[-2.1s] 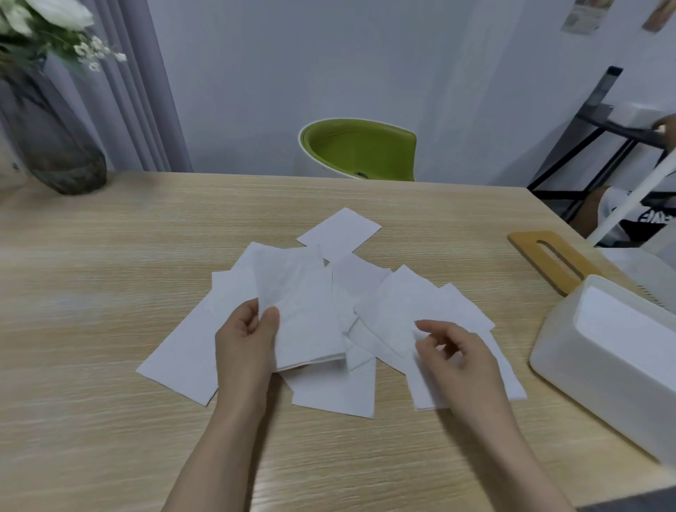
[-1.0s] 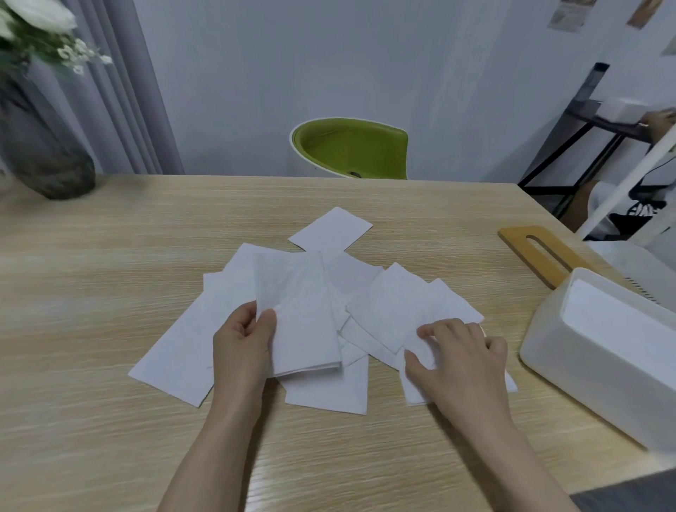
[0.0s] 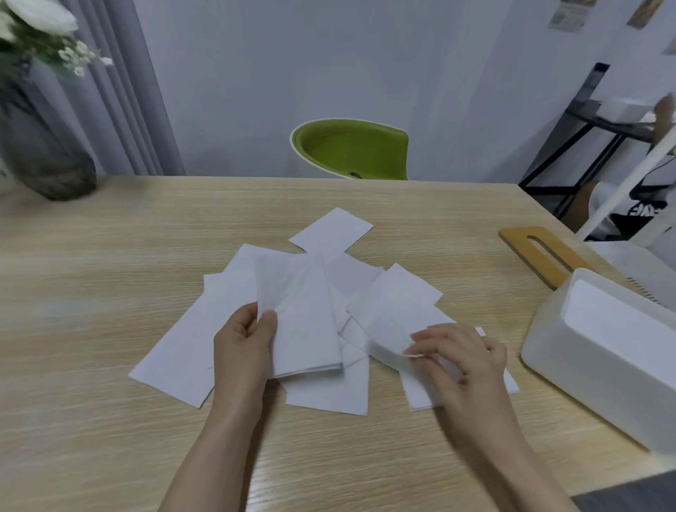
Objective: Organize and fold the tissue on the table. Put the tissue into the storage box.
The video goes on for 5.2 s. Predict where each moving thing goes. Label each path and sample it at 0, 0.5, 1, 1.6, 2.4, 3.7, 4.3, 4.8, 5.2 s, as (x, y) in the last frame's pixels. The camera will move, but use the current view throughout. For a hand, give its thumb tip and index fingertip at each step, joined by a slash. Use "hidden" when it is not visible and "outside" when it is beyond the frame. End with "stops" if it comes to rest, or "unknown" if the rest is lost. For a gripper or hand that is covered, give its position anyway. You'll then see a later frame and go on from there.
stack of white tissues: (300, 315) (309, 318) (326, 327) (336, 334) (344, 338) (370, 362) (351, 320) (422, 328) (571, 326)
white folded tissue 1: (414, 333) (420, 366) (417, 360) (411, 324) (346, 329) hidden hidden hidden hidden
left hand: (272, 312)/(282, 304) (282, 313)/(291, 305) (303, 322)/(308, 309) (304, 331)/(311, 308) (312, 318)/(322, 303) (324, 327)/(320, 290) (305, 313)/(296, 275) (383, 322)/(389, 292) (530, 311)/(537, 281)
right hand: (418, 353)/(406, 358) (489, 391)/(455, 380) (428, 356)/(446, 366) (437, 325)/(434, 323) (375, 326)/(370, 325) (382, 337)/(375, 307) (381, 331)/(395, 279) (460, 342)/(460, 322) (637, 351)/(643, 333)

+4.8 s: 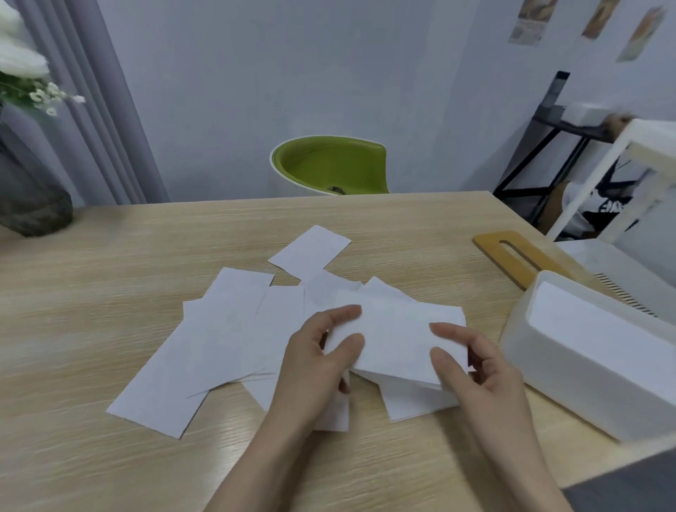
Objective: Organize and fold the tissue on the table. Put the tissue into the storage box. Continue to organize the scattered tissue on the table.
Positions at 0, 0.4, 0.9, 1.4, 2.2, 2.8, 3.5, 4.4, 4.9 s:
stack of white tissues: (397, 340) (537, 328) (622, 331) (612, 339) (603, 337) (612, 323) (590, 327) stops
white folded tissue 2: (420, 397) (420, 397) (420, 397) (420, 397) (420, 397) (420, 397) (420, 397) (428, 376) (396, 398)
left hand: (358, 337)/(362, 308) (496, 316)/(500, 287) (576, 312)/(583, 284) (593, 317)/(586, 301) (594, 333)/(556, 353) (589, 336)/(582, 327) (393, 374)/(398, 356) (404, 379)/(405, 353) (396, 354)/(359, 392)
right hand: (431, 351)/(430, 332) (593, 348)/(596, 330) outside (669, 366)/(647, 349) (633, 355)/(584, 373) (626, 347)/(590, 339) (452, 384)/(459, 358) (463, 363)/(456, 363) (422, 361)/(424, 366)

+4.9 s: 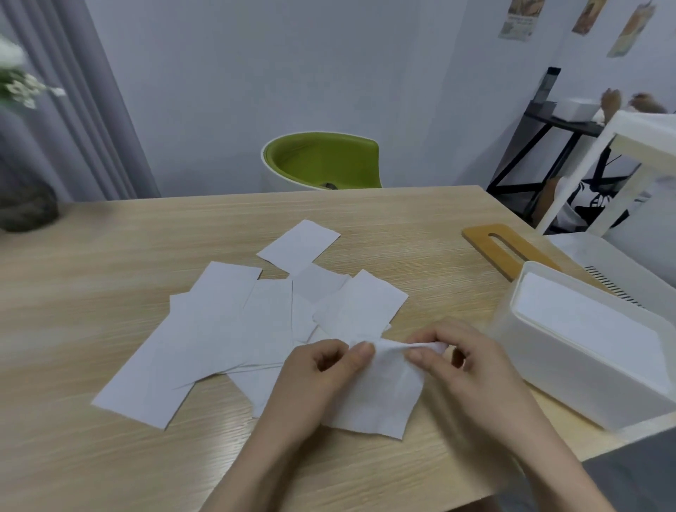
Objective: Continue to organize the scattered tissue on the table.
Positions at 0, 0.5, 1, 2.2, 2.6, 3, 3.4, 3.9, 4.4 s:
white folded tissue 2: (375, 385) (307, 370) (296, 378) (273, 366) (271, 366) (270, 367) (275, 369) (281, 371) (281, 370)
white folded tissue 3: (361, 307) (361, 307) (361, 307) (361, 307) (357, 309) (355, 331) (372, 368) (375, 365) (386, 362)
left hand: (377, 343)/(340, 381) (305, 337)/(302, 334) (286, 335)/(293, 339) (250, 339)/(262, 336) (247, 340)/(259, 335) (244, 340)/(252, 332) (245, 342)/(262, 332) (250, 347)/(269, 335) (252, 351)/(267, 338)
right hand: (403, 350)/(404, 354) (338, 352)/(348, 332) (322, 363)/(320, 370) (333, 344)/(352, 332) (354, 341)/(356, 344) (368, 363)/(363, 366) (406, 395)/(400, 403) (377, 364)/(401, 363) (408, 357)/(404, 364)

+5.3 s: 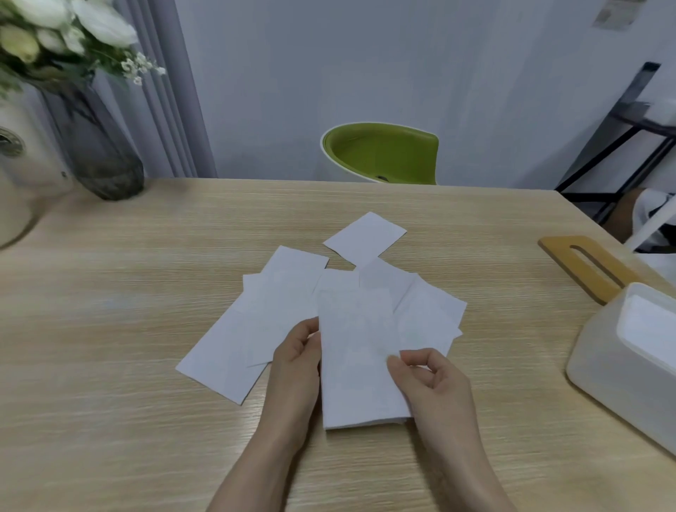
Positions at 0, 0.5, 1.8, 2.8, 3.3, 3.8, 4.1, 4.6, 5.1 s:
white folded tissue 2: (361, 361) (365, 361) (341, 334) (347, 340) (356, 350) (353, 348) (372, 354) stops
white folded tissue 4: (401, 291) (401, 291) (397, 286) (460, 358) (456, 366) (422, 340) (377, 345) (377, 347) hidden
left hand: (330, 332)/(342, 323) (336, 335)/(343, 319) (308, 334)/(321, 312) (319, 340)/(330, 321) (328, 350)/(338, 321) (328, 342)/(342, 321) (345, 337)/(352, 321) (339, 326)/(353, 316) (342, 337)/(350, 315)
right hand: (388, 359)/(392, 367) (391, 359)/(395, 366) (392, 309)/(388, 304) (464, 320)/(465, 308) (469, 358)/(469, 365) (440, 351)/(439, 355) (403, 349)/(400, 353) (405, 349)/(406, 352) (387, 354)/(412, 318)

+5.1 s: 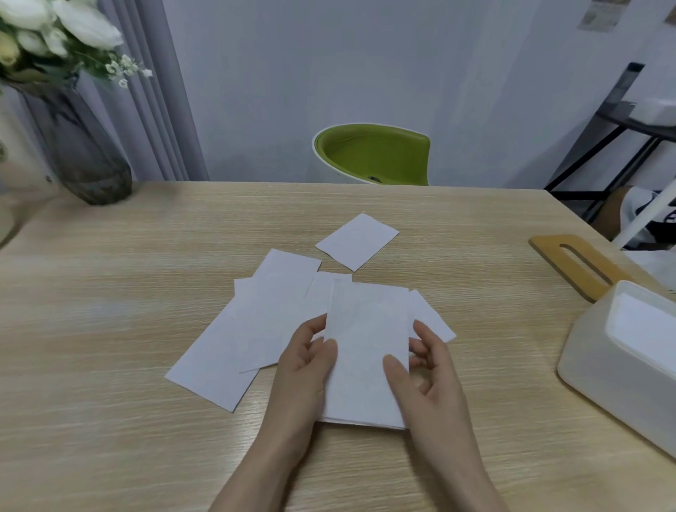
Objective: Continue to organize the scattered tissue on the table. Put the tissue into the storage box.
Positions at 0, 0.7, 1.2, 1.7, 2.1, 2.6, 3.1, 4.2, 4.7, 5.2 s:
white folded tissue 2: (367, 355) (397, 397) (390, 357) (467, 342) (649, 347) outside (673, 356) (669, 362) (644, 330) (644, 330)
left hand: (335, 341)/(342, 318) (356, 346)/(343, 312) (345, 345)/(347, 301) (430, 332)/(443, 308) (630, 319)/(635, 290) (654, 330)/(662, 305) outside outside/(650, 368) outside (419, 328)/(431, 307)
right hand: (380, 357)/(405, 320) (409, 370)/(385, 337) (417, 363)/(436, 313) (527, 368)/(529, 360) outside outside outside outside outside (521, 355)/(497, 331)

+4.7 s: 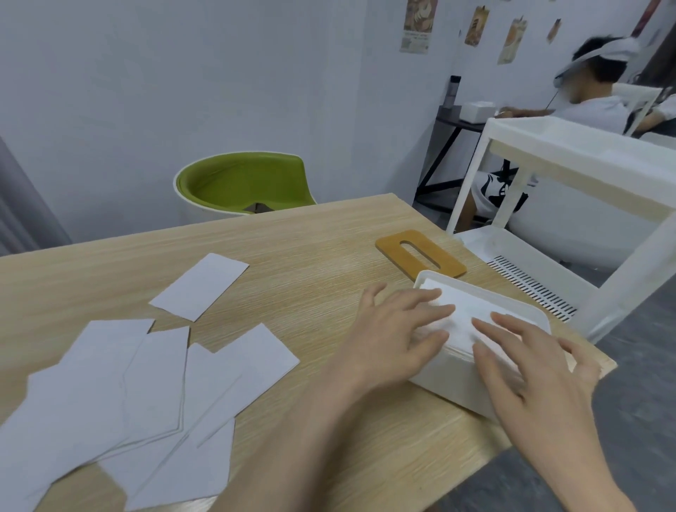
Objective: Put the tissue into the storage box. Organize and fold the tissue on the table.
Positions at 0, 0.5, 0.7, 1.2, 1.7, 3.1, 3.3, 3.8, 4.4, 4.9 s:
white folded tissue 5: (155, 380) (155, 380) (155, 380) (155, 380) (146, 385) (139, 429) (135, 425) (119, 431) (117, 434) (131, 440)
white folded tissue 6: hidden hidden hidden hidden hidden (169, 390) (169, 390) (193, 424) (209, 391) (128, 425)
left hand: (445, 328)/(456, 303) (218, 380)/(243, 348) (133, 408)/(166, 370) (71, 450)/(110, 400) (66, 451)/(108, 400) (100, 415)/(115, 414) (91, 432)/(106, 423) (78, 440)/(86, 416) (72, 439)/(85, 423) (77, 436)/(105, 412)
right hand: (482, 348)/(468, 325) (311, 379)/(301, 356) (254, 395)/(242, 376) (156, 438)/(182, 388) (150, 389)/(170, 383) (164, 427)/(152, 434) (191, 407)/(195, 397) (210, 408)/(224, 396) (243, 374)/(243, 372) (174, 398)/(169, 400)

